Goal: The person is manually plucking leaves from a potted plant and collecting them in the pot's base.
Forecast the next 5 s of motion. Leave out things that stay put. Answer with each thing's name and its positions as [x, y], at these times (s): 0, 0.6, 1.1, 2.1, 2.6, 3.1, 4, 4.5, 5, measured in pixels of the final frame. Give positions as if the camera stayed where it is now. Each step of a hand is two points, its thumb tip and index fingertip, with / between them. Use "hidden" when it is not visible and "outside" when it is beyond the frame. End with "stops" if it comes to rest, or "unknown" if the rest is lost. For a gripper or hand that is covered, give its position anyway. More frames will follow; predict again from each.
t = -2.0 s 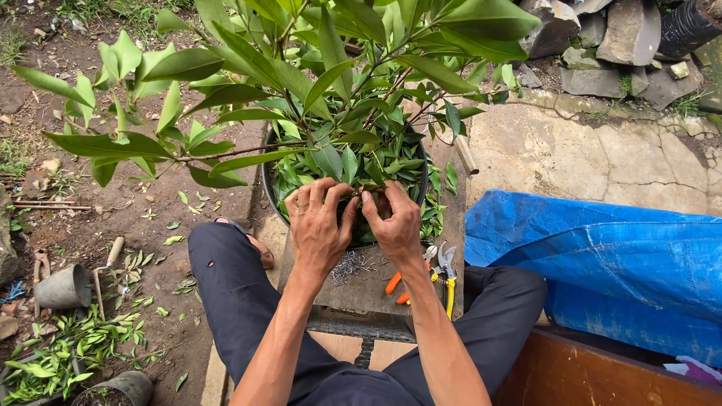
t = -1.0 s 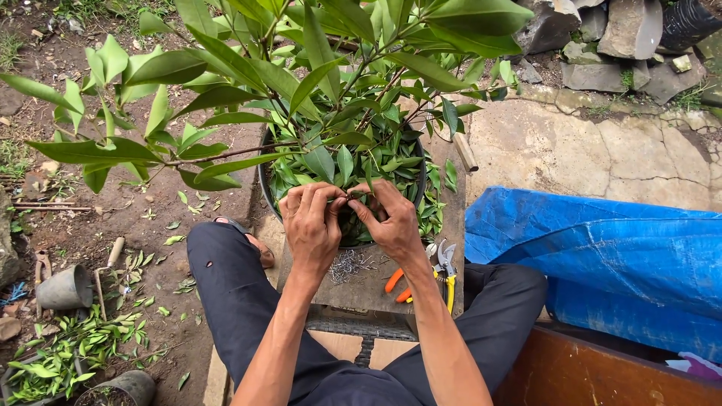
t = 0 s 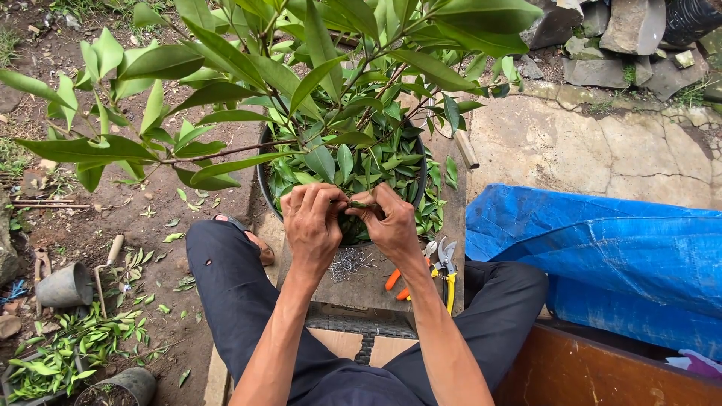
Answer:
small green leaf: [361, 203] [369, 194] [369, 193] [449, 202] hidden hidden hidden hidden hidden
left hand: [346, 198]/[345, 200] [352, 201]/[348, 198] [352, 199]/[349, 197] [353, 200]/[356, 195] [357, 201]/[356, 192] [357, 211]/[352, 189] [331, 197]/[334, 173] [320, 219]/[302, 182] [315, 200]/[319, 187]
right hand: [350, 205]/[359, 207] [359, 197]/[359, 196] [361, 199]/[361, 196] [435, 207]/[435, 202] [441, 202]/[441, 189] [354, 228]/[379, 174] [339, 199]/[347, 177] [350, 194]/[354, 186] [333, 214]/[343, 184]

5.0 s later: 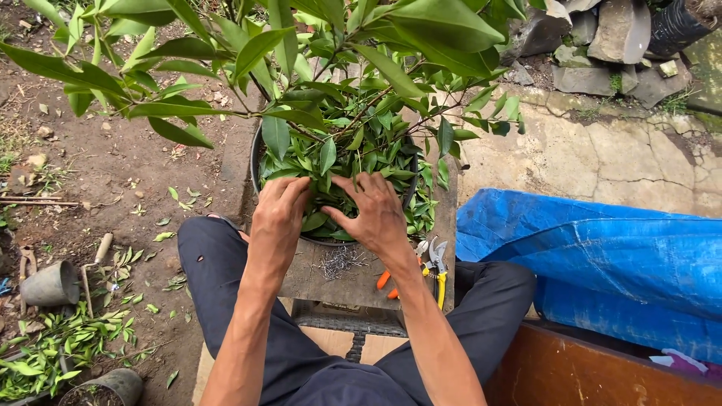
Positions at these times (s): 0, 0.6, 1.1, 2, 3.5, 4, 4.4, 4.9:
left hand: [307, 196]/[311, 182] [319, 191]/[308, 164] [310, 182]/[307, 168] [311, 178]/[325, 176] [327, 182]/[321, 169] [337, 185]/[332, 173] [327, 183]/[330, 176] [331, 183]/[330, 170]
right hand: [325, 210]/[336, 180] [342, 189]/[344, 180] [348, 187]/[350, 181] [339, 191]/[338, 182] [346, 186]/[350, 183] [343, 192]/[347, 187] [347, 188]/[351, 187] [344, 184]/[344, 182]

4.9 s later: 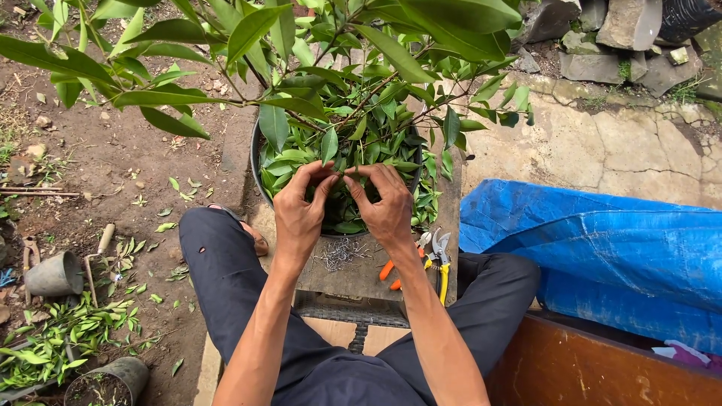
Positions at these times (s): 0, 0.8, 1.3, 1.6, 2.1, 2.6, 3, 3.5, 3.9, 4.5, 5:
small green leaf: hidden [358, 176] [368, 174] [453, 198] hidden hidden hidden hidden hidden hidden hidden
left hand: [334, 175]/[333, 161] [341, 180]/[338, 161] [342, 181]/[339, 159] [342, 181]/[341, 163] [367, 206]/[359, 182] [357, 194]/[350, 178] [345, 189]/[339, 172] [321, 173]/[319, 156] [278, 214]/[320, 195] [328, 182]/[323, 168] [312, 177]/[316, 164]
right hand: [348, 176]/[347, 174] [351, 181]/[354, 180] [366, 180]/[366, 175] [434, 194]/[434, 191] [429, 195]/[437, 182] [380, 160]/[393, 145] [356, 187]/[360, 184] [339, 189]/[335, 174] [339, 191]/[338, 174] [351, 175]/[347, 172] [347, 181]/[347, 174]

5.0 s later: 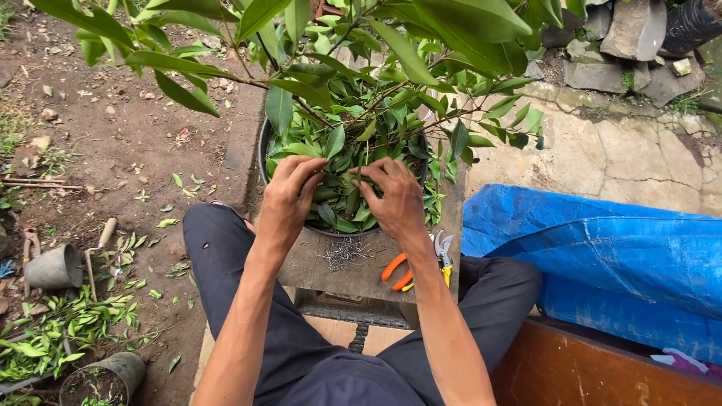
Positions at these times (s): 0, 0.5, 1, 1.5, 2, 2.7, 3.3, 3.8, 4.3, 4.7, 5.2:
left hand: [321, 175]/[326, 162] [341, 175]/[345, 160] [344, 174]/[342, 164] [317, 159]/[325, 147] [305, 158]/[318, 144] [323, 162]/[326, 150] [332, 170]/[341, 160] [340, 175]/[346, 166] [339, 173]/[343, 172] [346, 177]/[346, 172] [346, 176]/[345, 173]
right hand: [355, 180]/[355, 173] [359, 176]/[353, 169] [365, 165]/[373, 144] [364, 167]/[361, 160] [336, 183]/[346, 155] [351, 175]/[351, 170] [355, 178]/[354, 171] [360, 175]/[361, 169] [367, 171]/[366, 168] [364, 173]/[364, 167] [362, 171]/[358, 167]

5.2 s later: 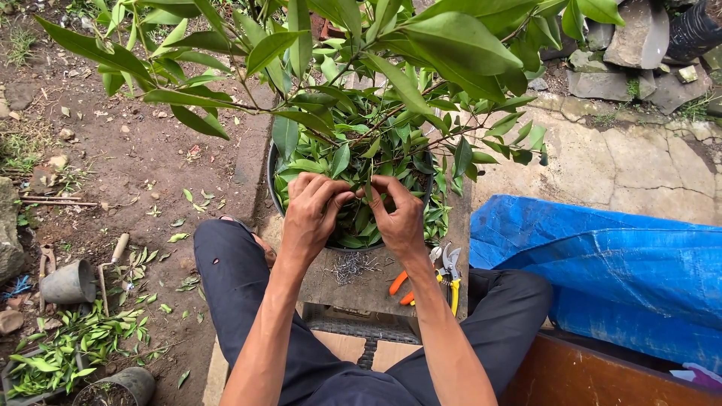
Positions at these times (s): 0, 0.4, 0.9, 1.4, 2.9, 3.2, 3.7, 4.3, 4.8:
small green leaf: [369, 193] [383, 187] [423, 169] [465, 211] hidden hidden hidden hidden hidden
left hand: [352, 194]/[351, 191] [358, 202]/[354, 191] [361, 205]/[358, 193] [357, 198]/[354, 196] [345, 193]/[345, 190] stops
right hand: [368, 188]/[364, 184] [387, 179]/[382, 174] [422, 178]/[415, 169] [464, 213]/[463, 210] [360, 198]/[358, 191] [362, 196]/[359, 193] stops

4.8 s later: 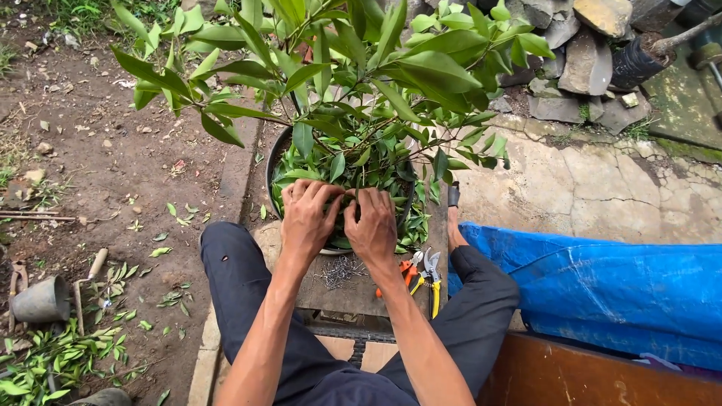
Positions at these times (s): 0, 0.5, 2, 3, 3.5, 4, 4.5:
small green leaf: hidden hidden hidden [356, 194] [369, 187] hidden hidden
left hand: [341, 197]/[342, 194] [342, 196]/[343, 192] [321, 202]/[314, 189] [340, 198]/[332, 187] [340, 196]/[327, 199] [341, 196]/[326, 196] [338, 194]/[325, 193]
right hand: [355, 203]/[349, 197] [356, 203]/[349, 198] [355, 197]/[347, 189] [347, 193]/[347, 188] [375, 196]/[374, 188] [411, 223]/[412, 220] [357, 193]/[355, 187]

